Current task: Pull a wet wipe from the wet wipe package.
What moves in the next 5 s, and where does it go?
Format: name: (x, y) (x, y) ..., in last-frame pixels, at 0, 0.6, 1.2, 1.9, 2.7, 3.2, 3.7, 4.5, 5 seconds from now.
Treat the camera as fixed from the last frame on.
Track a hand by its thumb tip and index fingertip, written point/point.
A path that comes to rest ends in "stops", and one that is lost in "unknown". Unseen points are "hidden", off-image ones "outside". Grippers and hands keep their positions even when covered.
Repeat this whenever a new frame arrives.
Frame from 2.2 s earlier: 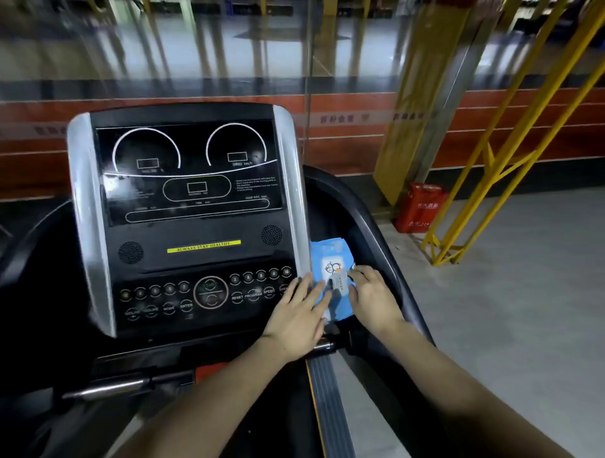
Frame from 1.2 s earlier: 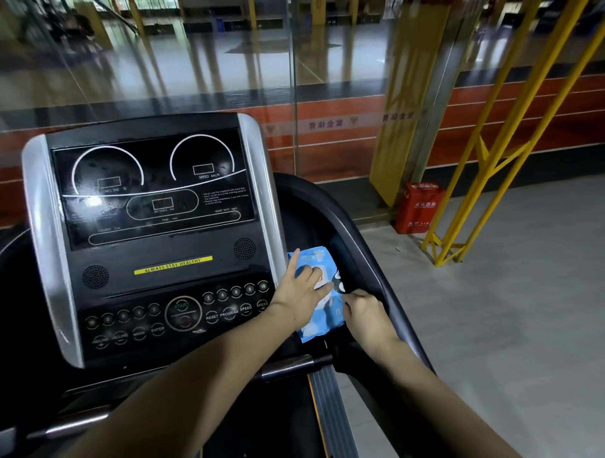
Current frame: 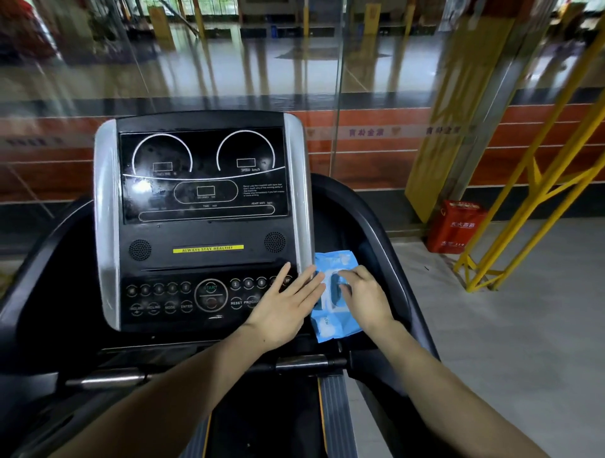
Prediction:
white wet wipe: hidden hidden hidden hidden hidden hidden hidden (342, 289) (343, 276)
right hand: (345, 286)/(340, 274) (347, 301)/(345, 302) (345, 290)/(343, 294) (338, 289)/(344, 291) (343, 287)/(344, 293) (343, 290)/(345, 294) (345, 289)/(344, 297) (353, 286)/(353, 294) (360, 266)/(359, 272)

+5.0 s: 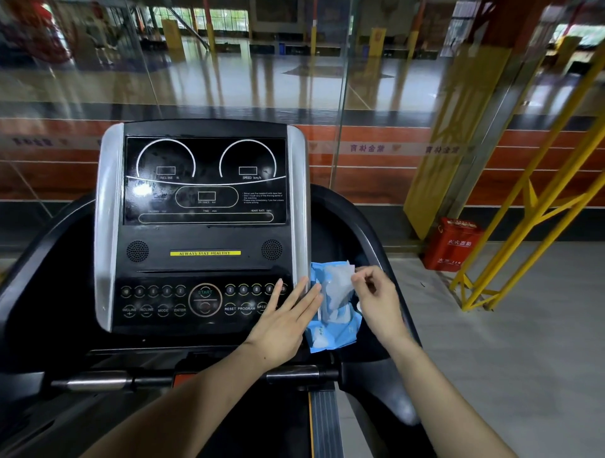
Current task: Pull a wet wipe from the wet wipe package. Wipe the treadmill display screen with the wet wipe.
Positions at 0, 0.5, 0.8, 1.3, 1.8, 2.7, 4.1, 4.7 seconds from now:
blue wet wipe package: (333, 314) (332, 306) (331, 306) (331, 306) (336, 307) (335, 298) stops
white wet wipe: (338, 286) hidden hidden hidden hidden (338, 268) (122, 127) (132, 148)
left hand: (295, 325)/(317, 289) (294, 327)/(317, 291) (293, 327)/(317, 291) (294, 324)/(316, 290) (313, 324)/(331, 294) (287, 298)/(299, 271) (89, 194)/(101, 165) (109, 190)/(109, 160)
right hand: (355, 278)/(354, 283) (329, 323)/(343, 310) (336, 308)/(341, 298) (341, 293)/(339, 298) (356, 285)/(360, 278) (345, 259)/(346, 248) (131, 123)/(128, 118) (139, 165)/(132, 151)

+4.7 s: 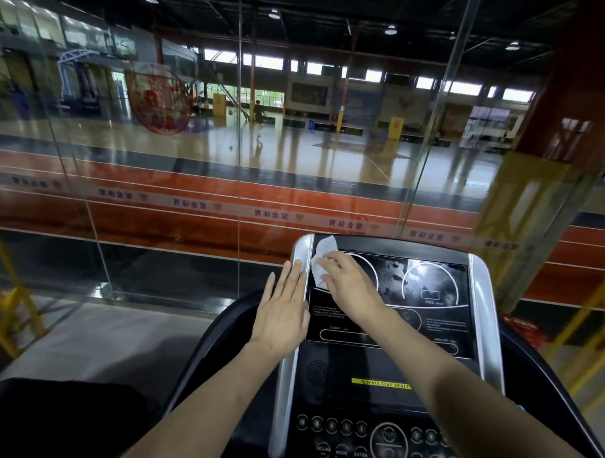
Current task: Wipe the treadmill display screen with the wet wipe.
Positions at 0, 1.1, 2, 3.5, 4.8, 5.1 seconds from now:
white wet wipe: (323, 260) (318, 290) (337, 301) (374, 277) (403, 309) (410, 269)
left hand: (303, 302)/(300, 269) (300, 311)/(298, 274) (315, 302)/(308, 269) (325, 300)/(321, 270) (380, 307)/(373, 279) (387, 308)/(381, 279)
right hand: (327, 277)/(322, 262) (329, 306)/(319, 294) (349, 309)/(338, 301) (385, 282)/(378, 278) (413, 319)/(404, 312) (423, 279)/(415, 274)

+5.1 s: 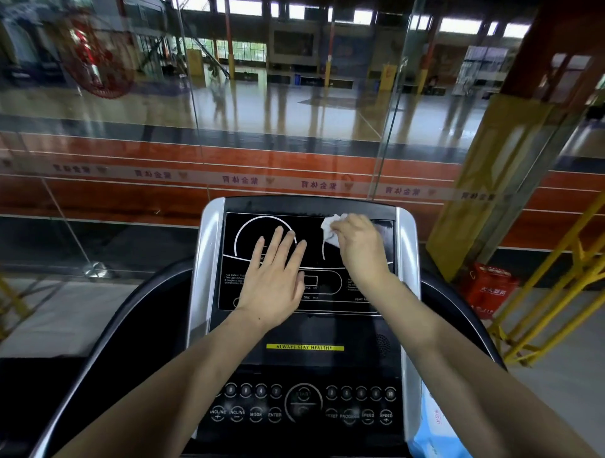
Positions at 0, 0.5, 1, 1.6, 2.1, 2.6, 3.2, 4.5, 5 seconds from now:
white wet wipe: (332, 229) (345, 237) (359, 251) (374, 269) (381, 259) (382, 247) (382, 270) (372, 252) (364, 254)
left hand: (300, 272)/(298, 241) (312, 270)/(311, 240) (322, 270)/(321, 240) (331, 272)/(327, 242) (339, 272)/(338, 243) (340, 269)/(340, 245) (334, 285)/(335, 262) (332, 313)/(334, 287) (325, 321)/(324, 289)
right hand: (346, 239)/(336, 234) (357, 248)/(350, 241) (372, 259)/(363, 255) (386, 281)/(373, 277) (397, 271)/(384, 262) (400, 251)/(394, 255) (400, 285)/(391, 274) (390, 261)/(378, 253) (377, 255)/(368, 256)

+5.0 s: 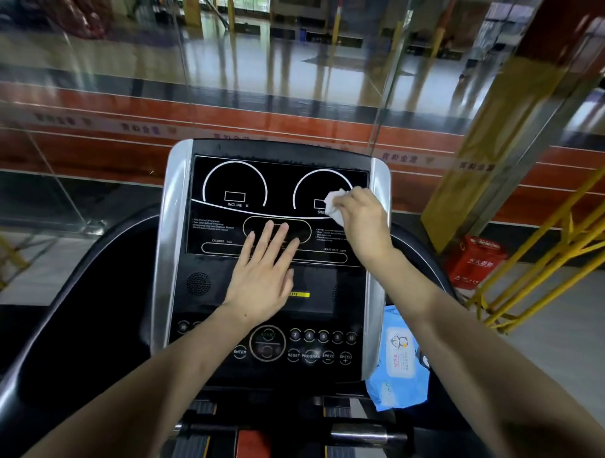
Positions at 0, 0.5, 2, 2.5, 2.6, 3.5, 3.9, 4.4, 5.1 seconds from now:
white wet wipe: (335, 205) (325, 205) (290, 209) (273, 217) (263, 246) (253, 214) (243, 209) (233, 208) (205, 252)
left hand: (290, 268)/(292, 238) (277, 270)/(275, 239) (250, 271)/(249, 242) (233, 268)/(233, 239) (230, 268)/(230, 240) (203, 270)/(205, 242) (186, 264)/(190, 235) (173, 260)/(170, 225) (170, 261)/(160, 225)
right hand: (347, 206)/(338, 206) (335, 209)/(330, 204) (302, 215)/(293, 210) (284, 221)/(276, 217) (273, 249)/(265, 246) (262, 221)/(255, 218) (256, 214)/(248, 210) (244, 212)/(236, 209) (218, 257)/(207, 255)

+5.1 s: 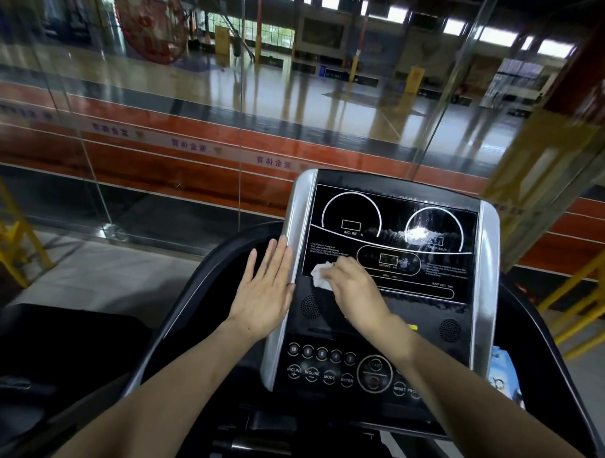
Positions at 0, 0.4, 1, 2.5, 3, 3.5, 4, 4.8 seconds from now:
white wet wipe: (321, 276) (315, 258) (307, 269) (352, 201) (464, 222) (449, 230) (336, 209) (437, 244)
left hand: (290, 281)/(284, 245) (287, 283)/(283, 248) (287, 282)/(283, 247) (323, 249)/(316, 214) (389, 258)/(385, 225) (375, 261)/(370, 230) (303, 253)/(298, 219) (379, 275)/(375, 244)
right hand: (332, 282)/(325, 279) (327, 261)/(320, 258) (315, 272)/(311, 269) (362, 210)/(358, 205) (481, 232)/(476, 235) (461, 231)/(456, 235) (345, 214)/(341, 211) (449, 242)/(447, 243)

